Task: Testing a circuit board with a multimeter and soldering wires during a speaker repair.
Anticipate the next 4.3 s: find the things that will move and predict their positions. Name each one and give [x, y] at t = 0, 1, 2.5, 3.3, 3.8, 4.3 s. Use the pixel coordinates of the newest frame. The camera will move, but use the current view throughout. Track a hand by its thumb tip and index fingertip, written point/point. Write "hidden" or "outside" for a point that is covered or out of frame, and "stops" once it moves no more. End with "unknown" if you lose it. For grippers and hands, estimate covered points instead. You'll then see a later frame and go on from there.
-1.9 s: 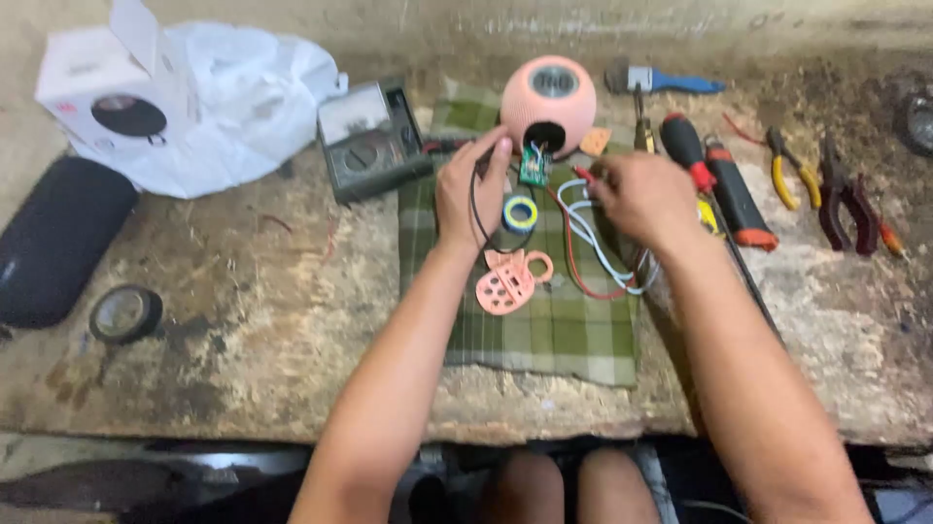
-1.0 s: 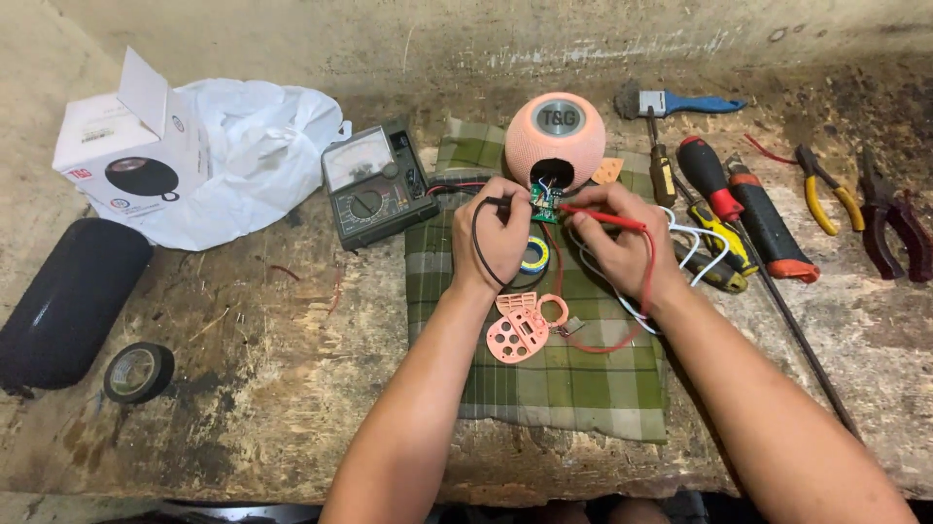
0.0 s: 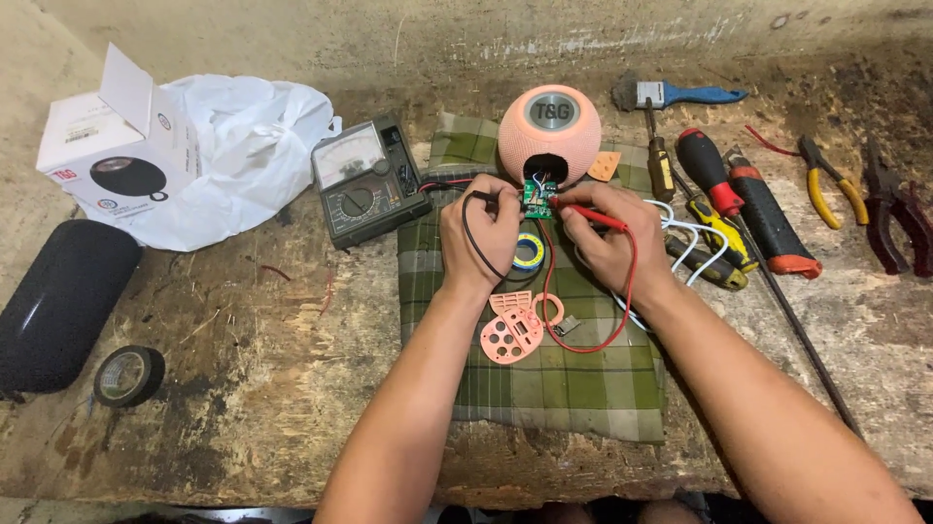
red multimeter probe: [595, 215] [588, 217] [562, 238] stops
black multimeter probe: [488, 198] [487, 199] [508, 192] [505, 201] stops
yellow-handled pliers: [827, 179] [827, 179] [877, 206] [695, 152] [577, 206] [574, 210]
left hand: [505, 193]/[514, 200] [502, 193]/[511, 202] [537, 210]/[518, 181] [531, 213]/[524, 196] stops
right hand: [563, 210]/[557, 203] [558, 210]/[552, 201] [763, 160]/[779, 139] [682, 153]/[695, 156] [594, 218]/[604, 218] [584, 223]/[596, 221]

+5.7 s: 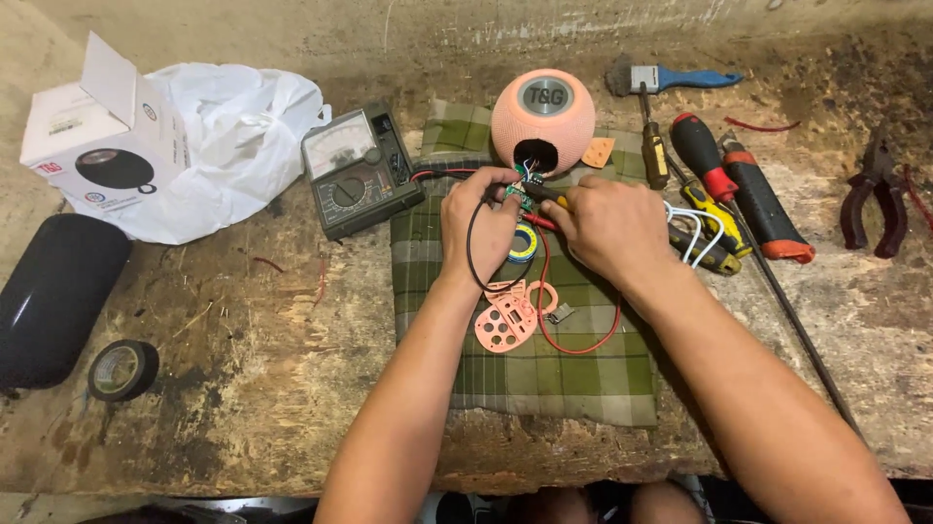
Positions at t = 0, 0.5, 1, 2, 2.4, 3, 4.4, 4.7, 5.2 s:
yellow-handled pliers: [555, 198] [555, 198] [616, 165] [558, 194] [557, 191] [551, 191] stops
right hand: [551, 208]/[580, 219] [548, 209]/[579, 220] [595, 164]/[611, 186] [568, 208]/[575, 216] [555, 215]/[572, 219] [541, 210]/[568, 210] stops

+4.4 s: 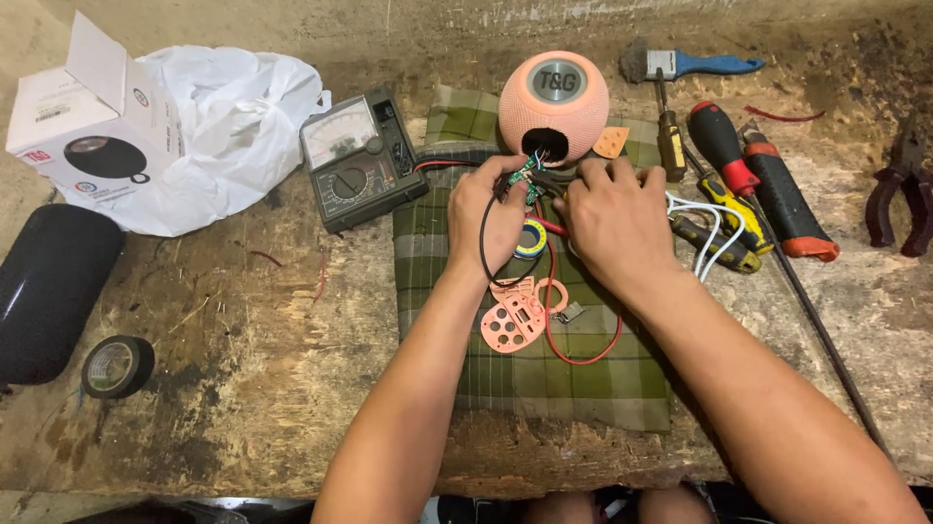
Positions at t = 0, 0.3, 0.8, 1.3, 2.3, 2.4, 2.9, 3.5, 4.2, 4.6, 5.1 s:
yellow-handled pliers: [563, 180] [562, 181] [558, 185] [565, 186] [572, 186] [573, 185] [573, 188] [573, 187] [562, 183] [559, 185] [651, 158]
right hand: [558, 202]/[585, 202] [557, 199]/[583, 200] [555, 198]/[584, 203] [555, 197]/[589, 209] [554, 190]/[594, 210] [556, 191]/[596, 213] [560, 191]/[598, 217] [561, 188]/[595, 215] [564, 197]/[589, 202] [560, 200]/[587, 204] [624, 156]/[651, 170]

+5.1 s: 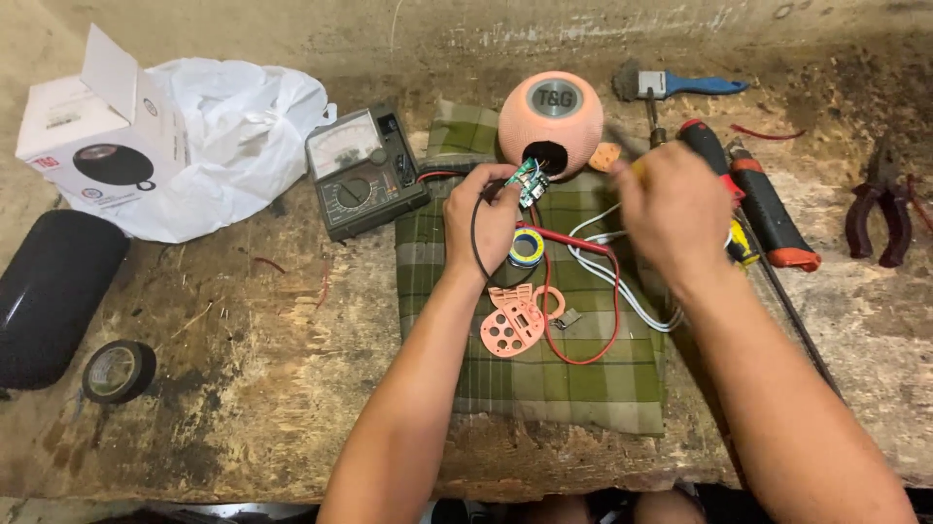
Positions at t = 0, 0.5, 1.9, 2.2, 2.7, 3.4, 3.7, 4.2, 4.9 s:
red multimeter probe: [566, 239] [566, 239] [566, 239] [566, 239] [566, 239] [566, 239] [566, 239] [594, 182] [622, 201]
black multimeter probe: [494, 188] [498, 188] [497, 192] [498, 191] [493, 193] [473, 173] [461, 173] [478, 170] [508, 196]
yellow-handled pliers: [641, 170] [679, 174] [679, 174] [662, 166] [682, 151] [655, 135] stops
left hand: [514, 185]/[515, 172] [517, 185]/[518, 173] [518, 188]/[517, 174] [520, 188]/[519, 175] [521, 191]/[520, 179] [489, 159]/[492, 136] [475, 150]/[491, 141] [494, 159]/[496, 144] [536, 186]/[532, 187]
right hand: [616, 169]/[641, 183] [576, 183]/[569, 171] [563, 184]/[561, 171] [657, 179]/[675, 165] [688, 143]/[701, 155] [650, 198]/[639, 194] [616, 201]/[617, 191] [626, 207]/[616, 196] [586, 193]/[587, 189]

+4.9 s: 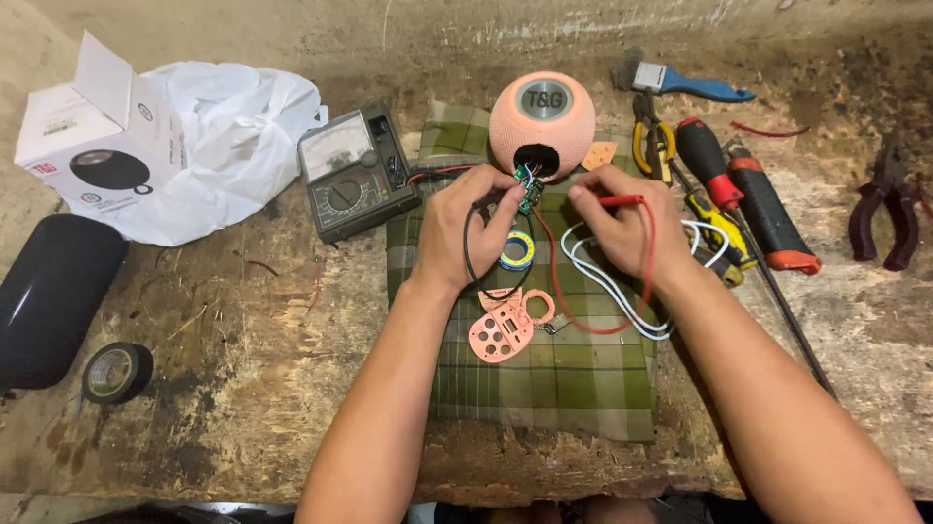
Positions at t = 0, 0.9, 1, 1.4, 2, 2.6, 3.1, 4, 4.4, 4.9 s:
red multimeter probe: [617, 201] [576, 223] stops
black multimeter probe: [493, 199] [474, 193] stops
left hand: [521, 189]/[517, 191] [500, 187]/[500, 188] [502, 187]/[502, 190] [506, 189]/[504, 188] stops
right hand: [575, 195]/[577, 191] [536, 211]/[533, 198] [534, 211]/[531, 197] [532, 209]/[528, 199] [533, 207]/[529, 199] [531, 209]/[527, 198] stops

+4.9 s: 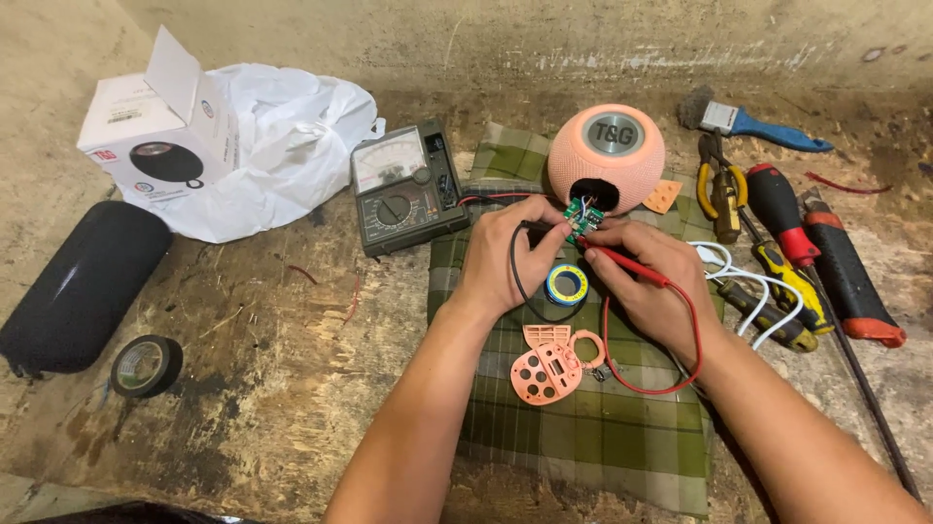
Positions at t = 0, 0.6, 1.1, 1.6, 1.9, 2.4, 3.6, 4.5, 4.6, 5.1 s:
red multimeter probe: [627, 262] [628, 264] [629, 263] [627, 263] [627, 266] [645, 264] [525, 197] [542, 216] stops
black multimeter probe: [538, 227] [537, 228] [537, 229] [540, 228] [541, 229] [538, 227] [699, 245] [641, 257] [639, 256] [632, 257]
left hand: [565, 229]/[563, 224] [566, 230]/[564, 227] [565, 229]/[563, 226] [566, 230]/[564, 226] [565, 229]/[562, 226] [564, 227]/[562, 225] [559, 206]/[558, 200] [563, 232]/[565, 225] stops
right hand: [587, 250]/[584, 240] [589, 251]/[584, 240] [588, 249]/[585, 239] [586, 251]/[583, 241] [586, 254]/[583, 242] [598, 245]/[593, 231] [693, 215]/[632, 222] [592, 241]/[596, 237] stops

